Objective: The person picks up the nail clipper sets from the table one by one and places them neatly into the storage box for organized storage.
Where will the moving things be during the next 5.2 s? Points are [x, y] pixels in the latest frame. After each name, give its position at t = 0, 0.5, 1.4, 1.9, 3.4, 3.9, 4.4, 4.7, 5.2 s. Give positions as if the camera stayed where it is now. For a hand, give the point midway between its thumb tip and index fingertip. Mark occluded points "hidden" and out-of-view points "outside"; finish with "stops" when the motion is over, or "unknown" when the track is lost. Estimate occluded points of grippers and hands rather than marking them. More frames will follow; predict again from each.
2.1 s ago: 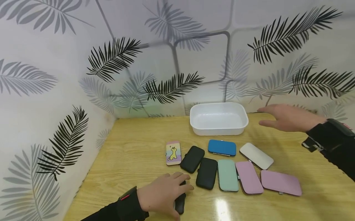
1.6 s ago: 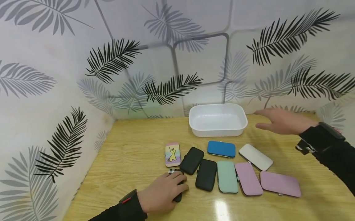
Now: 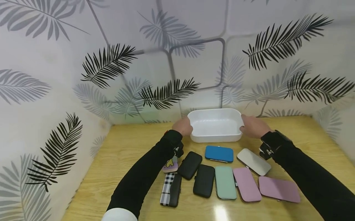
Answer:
white plastic storage box: [216, 125] [216, 132] stops
cream white nail clipper case: [254, 161] [254, 161] [254, 161] [252, 163] [257, 129] [229, 130] [228, 136] [231, 135] [231, 135]
right hand: [237, 121] [238, 126] [250, 152] [244, 159] [248, 128] [224, 128] [229, 136] [224, 132] [233, 175]

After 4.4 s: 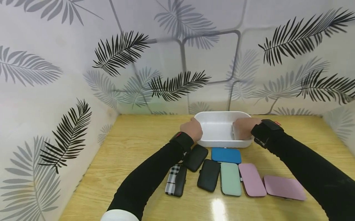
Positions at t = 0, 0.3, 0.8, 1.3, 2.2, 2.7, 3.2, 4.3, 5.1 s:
pink nail clipper case with cartoon print: [252, 180] [252, 180] [252, 180] [251, 180] [229, 125] [224, 130] [226, 133] [223, 133] [223, 133]
right hand: [236, 132] [232, 128] [240, 171] [238, 175] [222, 125] [220, 131] [219, 130] [244, 139] [266, 181]

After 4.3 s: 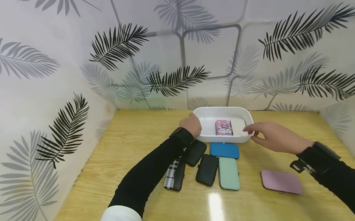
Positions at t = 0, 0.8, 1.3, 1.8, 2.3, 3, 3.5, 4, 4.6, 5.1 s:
plain pink nail clipper case: [282, 182] [282, 182] [274, 180] [242, 137] [218, 117] [207, 125] [208, 128] stops
right hand: [243, 134] [263, 175] [257, 173] [230, 130] [209, 112] [203, 120] [206, 123] [206, 122] [221, 153] [218, 174]

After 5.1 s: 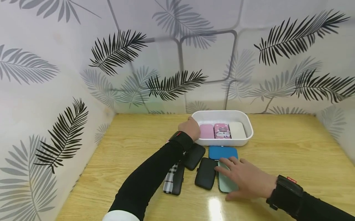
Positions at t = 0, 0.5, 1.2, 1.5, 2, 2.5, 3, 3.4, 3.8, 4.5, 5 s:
mint green nail clipper case: [228, 177] [227, 182] [232, 152] [236, 130] [233, 127] [236, 129] [235, 129] [235, 129] [236, 129] [238, 132] [238, 132]
right hand: [217, 177] [216, 177] [222, 156] [227, 132] [230, 128] [234, 131] [224, 128] [224, 128] [224, 128] [225, 129] [220, 153]

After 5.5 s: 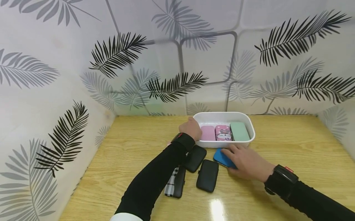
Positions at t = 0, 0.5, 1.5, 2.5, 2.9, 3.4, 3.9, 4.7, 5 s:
blue nail clipper case: [225, 159] [229, 164] [227, 140] [222, 132] [224, 133] stops
right hand: [221, 155] [223, 162] [217, 140] [212, 130] [213, 132] [212, 133] [213, 133] [202, 166] [199, 176]

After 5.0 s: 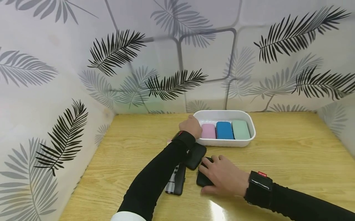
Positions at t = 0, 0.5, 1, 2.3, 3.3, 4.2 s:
black nail clipper case: [206, 173] [206, 174] [210, 158] [206, 129] [207, 130] [209, 129]
right hand: [199, 174] [199, 172] [202, 157] [199, 131] [200, 129] [200, 146]

